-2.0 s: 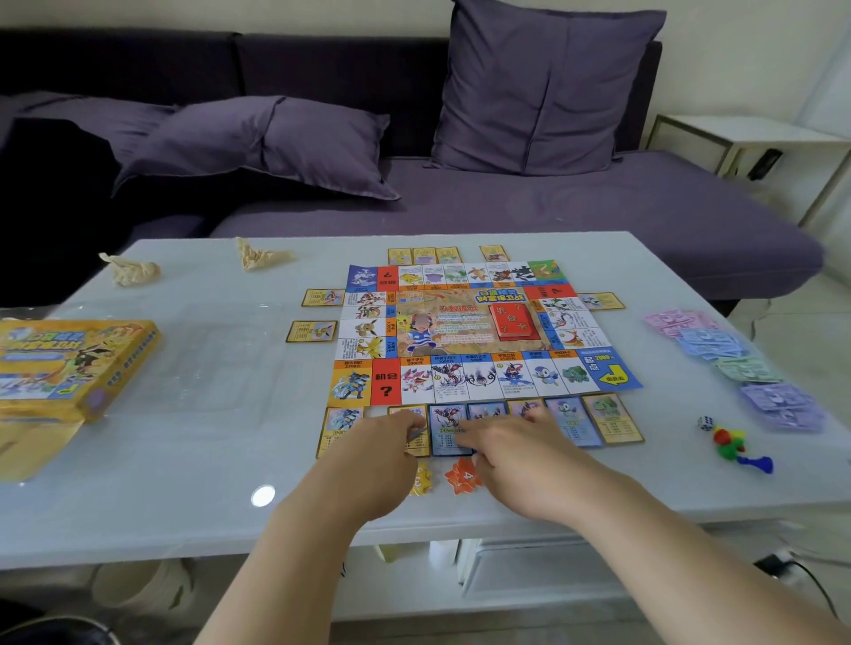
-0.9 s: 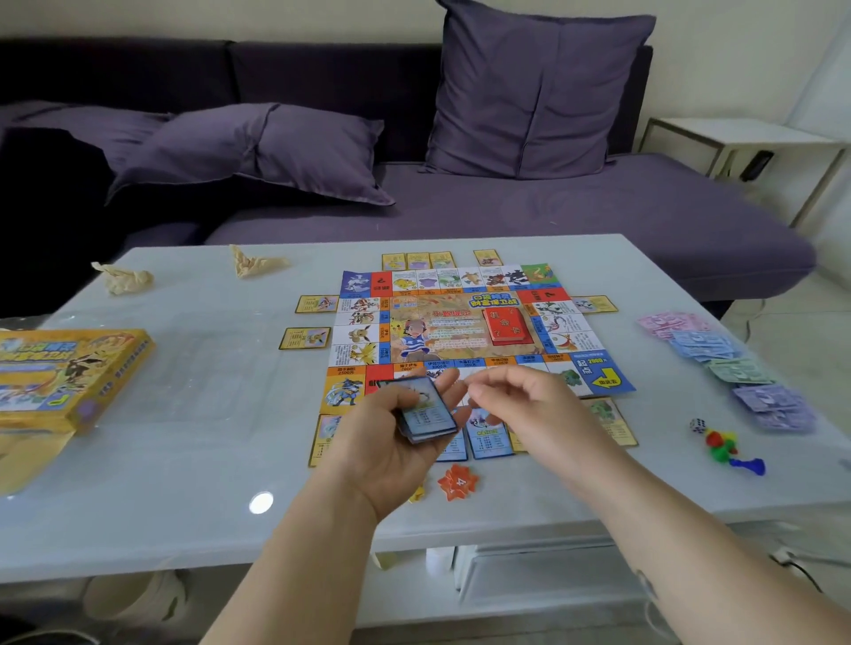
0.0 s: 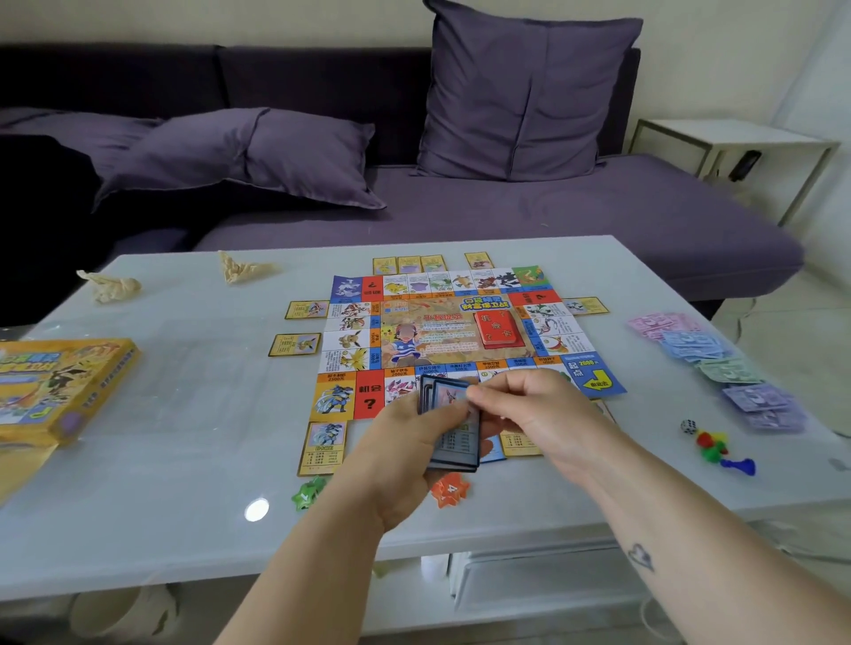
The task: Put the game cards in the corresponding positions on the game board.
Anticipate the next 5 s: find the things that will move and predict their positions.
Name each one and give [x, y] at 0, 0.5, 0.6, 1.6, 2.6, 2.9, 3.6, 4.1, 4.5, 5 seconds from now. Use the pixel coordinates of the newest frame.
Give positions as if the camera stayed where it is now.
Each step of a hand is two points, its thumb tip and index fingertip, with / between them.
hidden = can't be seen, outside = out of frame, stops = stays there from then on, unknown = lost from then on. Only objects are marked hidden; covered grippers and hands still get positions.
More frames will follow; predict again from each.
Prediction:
stack of blue game cards: [449, 424] [480, 376] [491, 370] [519, 358] [511, 357] [511, 358] [508, 363] [530, 384] [500, 400] [419, 389]
blue card with pink creature: [455, 423] [510, 377] [525, 373] [611, 340] [598, 322] stops
blue card with yellow dragon: hidden hidden hidden hidden hidden hidden hidden [543, 384] [524, 409] [471, 375]
left hand: [471, 404]/[478, 392] [522, 361]/[509, 369] [532, 357]/[531, 358] [549, 334]/[539, 329] [543, 331]/[529, 332] [542, 332]/[529, 333] [516, 329]/[522, 326] [550, 368]/[563, 358] [534, 387]/[532, 385] [455, 387]/[450, 383]
right hand: [461, 392]/[460, 405] [511, 379]/[519, 383] [523, 386]/[534, 398] [630, 319]/[619, 303] [602, 334]/[591, 337] [599, 325]/[589, 324] [601, 311]/[584, 295] [555, 350]/[555, 353] [524, 382]/[535, 396] [479, 354]/[470, 370]

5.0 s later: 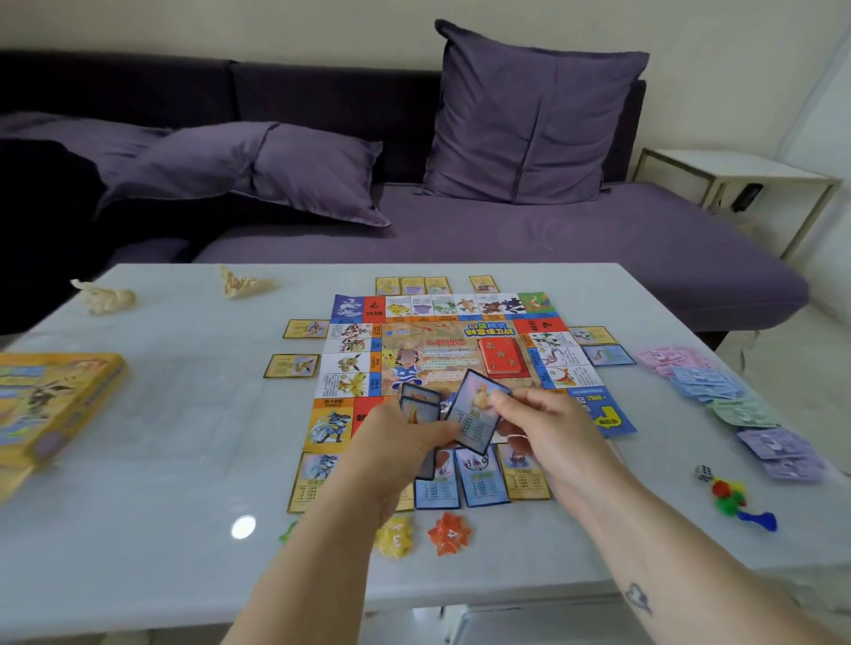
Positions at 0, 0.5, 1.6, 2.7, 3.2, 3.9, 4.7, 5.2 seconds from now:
stack of blue game cards: [420, 423] [381, 348] hidden hidden hidden [437, 273] [434, 466] [456, 466]
blue card with yellow dragon: [476, 411] [426, 388] [462, 282] stops
blue card with red and white bird: hidden hidden hidden hidden hidden hidden [470, 488] [518, 470]
left hand: [459, 423]/[454, 418] [413, 351]/[403, 354] [441, 276]/[466, 272] [447, 282]/[465, 284] [446, 272]/[461, 271] [451, 265]/[477, 259] [495, 469]/[465, 470] [504, 458]/[488, 456]
right hand: [485, 389]/[475, 406] [430, 360]/[440, 346] [471, 271]/[469, 270] [495, 278]/[474, 283] [495, 277]/[481, 283] [476, 243]/[462, 263] [466, 453]/[471, 477] [511, 436]/[516, 467]

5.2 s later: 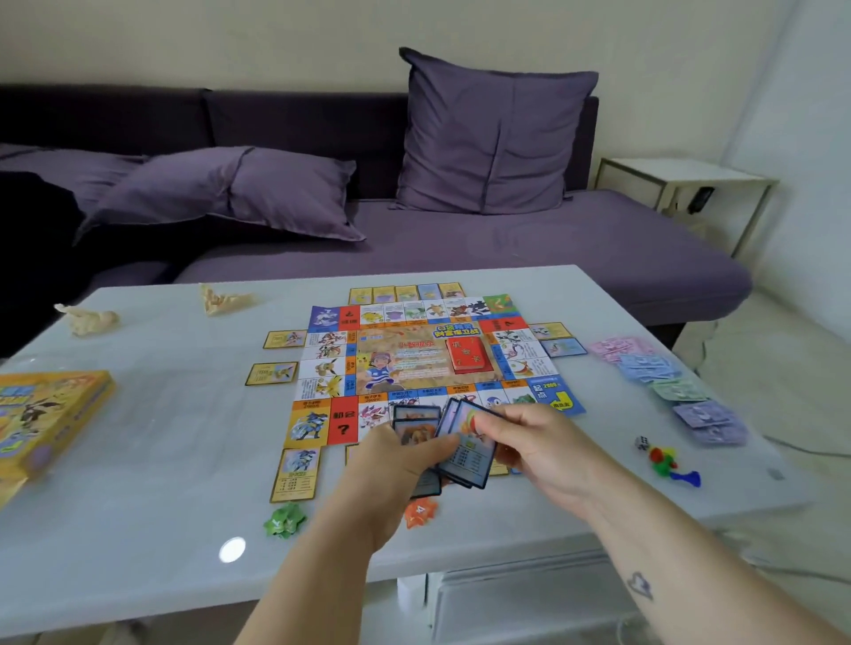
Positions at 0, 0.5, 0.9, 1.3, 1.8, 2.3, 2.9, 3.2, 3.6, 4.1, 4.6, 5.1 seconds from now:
stack of blue game cards: [419, 446] [483, 412] [477, 390] [475, 387] [467, 389] [459, 388] [451, 425] [406, 424] [383, 359] [432, 274] [435, 267] [440, 273]
blue card with red and white bird: [469, 443] [516, 406] [599, 362] [581, 377] [578, 369] stops
blue card with black creature: hidden [490, 388] [482, 381] [480, 378] [472, 380] [464, 379] [472, 406] [437, 405] [429, 373] [469, 266] [476, 283] [471, 286]
left hand: [460, 435]/[447, 436] [512, 391]/[522, 394] [493, 369]/[501, 372] [492, 365]/[499, 369] [481, 366]/[492, 371] [475, 367]/[481, 371] [465, 405]/[477, 410] [433, 403]/[431, 409] [411, 358]/[411, 365] [445, 279]/[449, 287] [428, 269]/[438, 269] [428, 281]/[451, 278]
right hand: [466, 416]/[469, 442] [511, 397]/[505, 409] [607, 352]/[592, 348] [594, 352]/[570, 335] [595, 379]/[562, 369] [583, 373]/[559, 363] [470, 382]/[469, 400] [437, 387]/[431, 401] [422, 373]/[419, 378] [475, 271]/[470, 266] [481, 275]/[484, 276] [491, 280]/[470, 287]

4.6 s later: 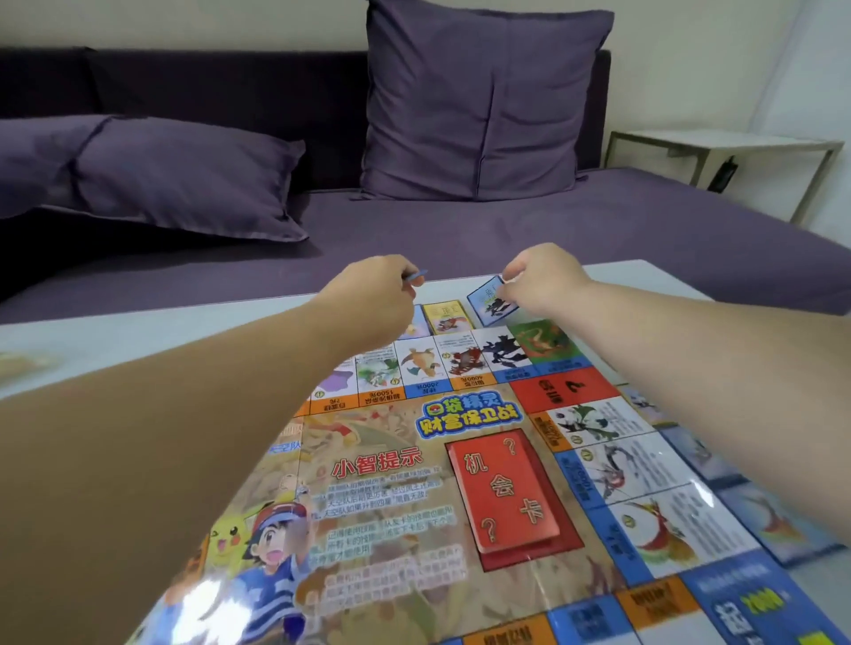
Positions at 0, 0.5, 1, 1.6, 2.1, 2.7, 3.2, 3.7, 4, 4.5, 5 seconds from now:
stack of blue game cards: [415, 275] [426, 288] [438, 300] [403, 373] hidden hidden hidden hidden hidden hidden outside
left hand: [401, 281]/[421, 280] [403, 305]/[447, 295] [409, 300]/[447, 286] [430, 380]/[447, 332] unknown
right hand: [499, 285]/[503, 287] [524, 296]/[482, 310] [521, 310]/[493, 324] [611, 280]/[511, 264] unknown

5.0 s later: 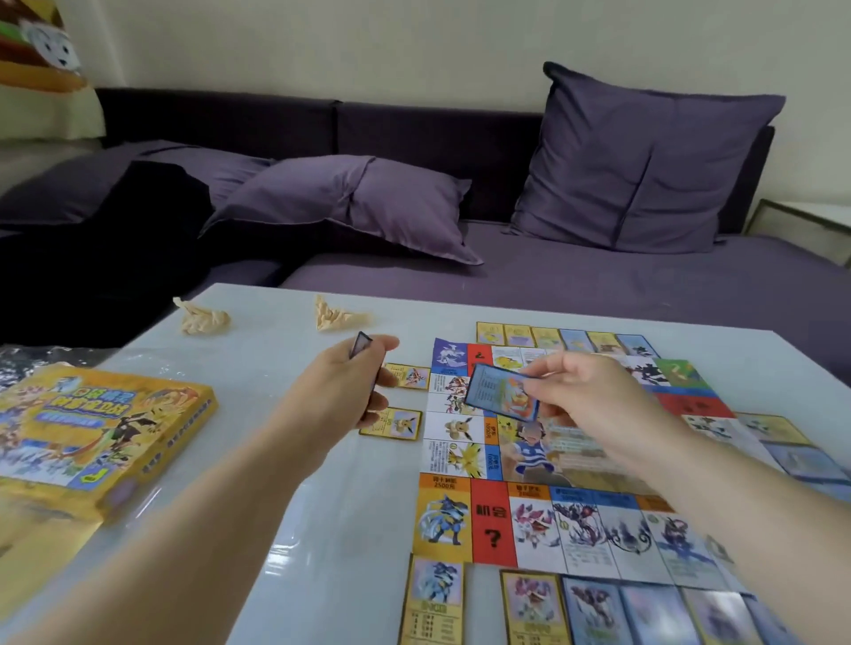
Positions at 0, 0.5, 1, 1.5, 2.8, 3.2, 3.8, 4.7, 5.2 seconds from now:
stack of blue game cards: [360, 347] [503, 418] [627, 303] hidden [643, 293] [689, 396] outside [582, 615] [413, 431]
blue card with orange dragon: [503, 392] [588, 480] [758, 339] [681, 333] [661, 347] stops
blue card with yellow and black creature: [437, 421] [501, 418] hidden hidden hidden [682, 396] outside [619, 600] [505, 378]
left hand: [380, 337]/[404, 339] [540, 442]/[543, 422] [648, 318]/[645, 289] [633, 326]/[661, 328] [647, 296]/[661, 280] [708, 387]/[736, 375] outside [617, 594]/[663, 629] [380, 431]/[397, 410]
right hand: [524, 380]/[520, 375] [601, 469]/[610, 460] [762, 343]/[753, 336] [690, 332]/[683, 330] [719, 327]/[674, 313] [815, 362]/[777, 361] outside [603, 624]/[614, 585] [506, 388]/[498, 351]

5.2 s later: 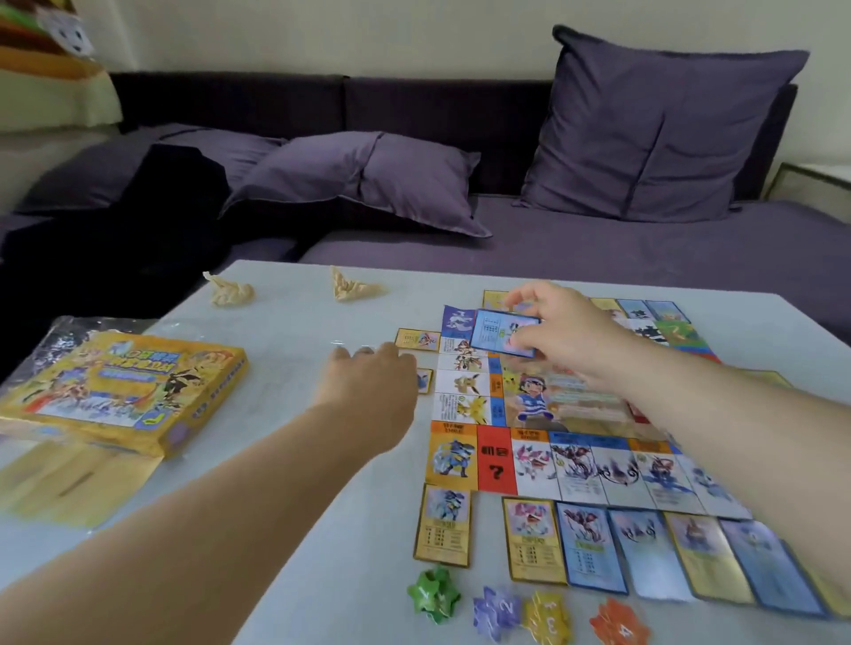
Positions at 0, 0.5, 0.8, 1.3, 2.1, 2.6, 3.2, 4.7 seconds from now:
stack of blue game cards: [423, 380] hidden hidden hidden hidden hidden hidden [451, 459]
blue card with yellow and black creature: [505, 334] [420, 342] [409, 354] stops
left hand: [394, 379]/[409, 363] [406, 409]/[416, 390] [410, 399]/[413, 379] [406, 403]/[411, 387] [407, 398]/[414, 383] [407, 400]/[413, 388] [406, 397]/[413, 383] [401, 364]/[522, 431]
right hand: [506, 343]/[499, 309] [417, 326]/[418, 320] [405, 341]/[405, 334] [440, 349]/[395, 353] [437, 354]/[401, 367] [447, 345]/[409, 345] [446, 347]/[411, 347] [475, 386]/[473, 404]

